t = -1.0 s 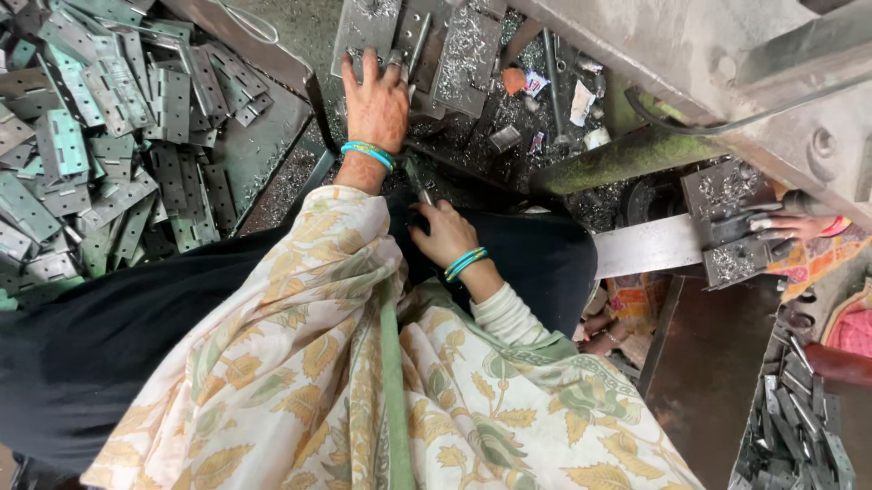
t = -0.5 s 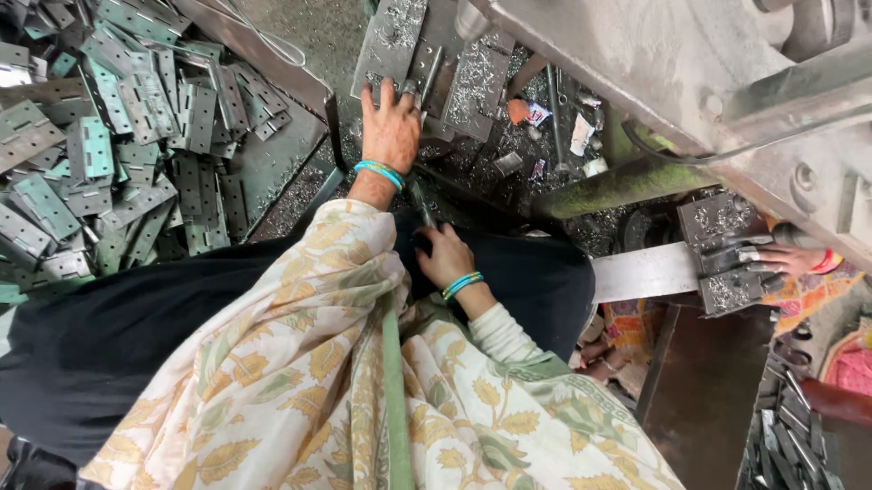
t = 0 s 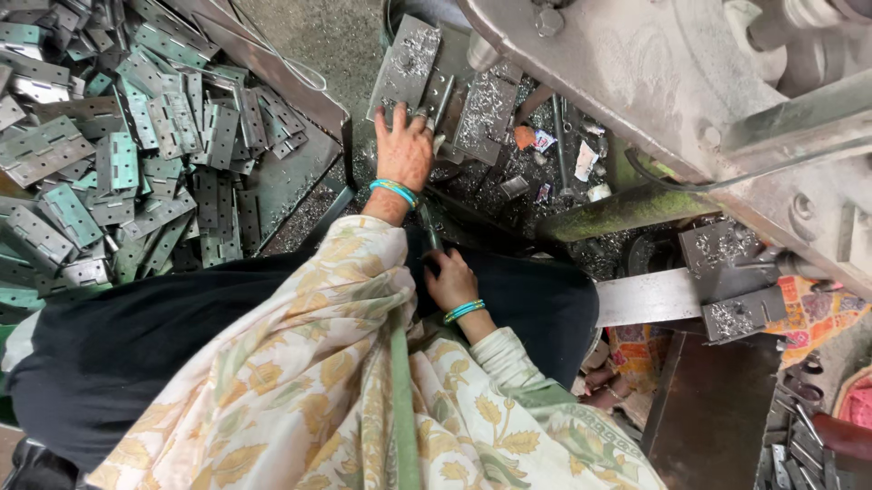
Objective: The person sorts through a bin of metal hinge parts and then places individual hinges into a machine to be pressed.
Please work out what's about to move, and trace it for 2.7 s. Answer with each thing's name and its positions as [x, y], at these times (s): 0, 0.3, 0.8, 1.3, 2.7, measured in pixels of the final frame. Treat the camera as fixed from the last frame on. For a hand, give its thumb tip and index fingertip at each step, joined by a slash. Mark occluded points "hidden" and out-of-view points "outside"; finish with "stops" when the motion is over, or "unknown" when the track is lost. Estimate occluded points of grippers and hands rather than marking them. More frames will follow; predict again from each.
steel hinge: [437, 102] [440, 97] [444, 93] [446, 85] [450, 65]
steel hinge: [431, 233] [435, 211] [438, 222] [432, 224] [430, 218]
left hand: [430, 139]/[426, 131] [428, 135]/[426, 129] [428, 130]/[432, 116] [434, 121]/[436, 112] [440, 116]/[442, 98]
right hand: [426, 269]/[427, 255] [432, 248]/[437, 233] [431, 259]/[433, 245] [426, 261]/[431, 248] [430, 258]/[437, 240]

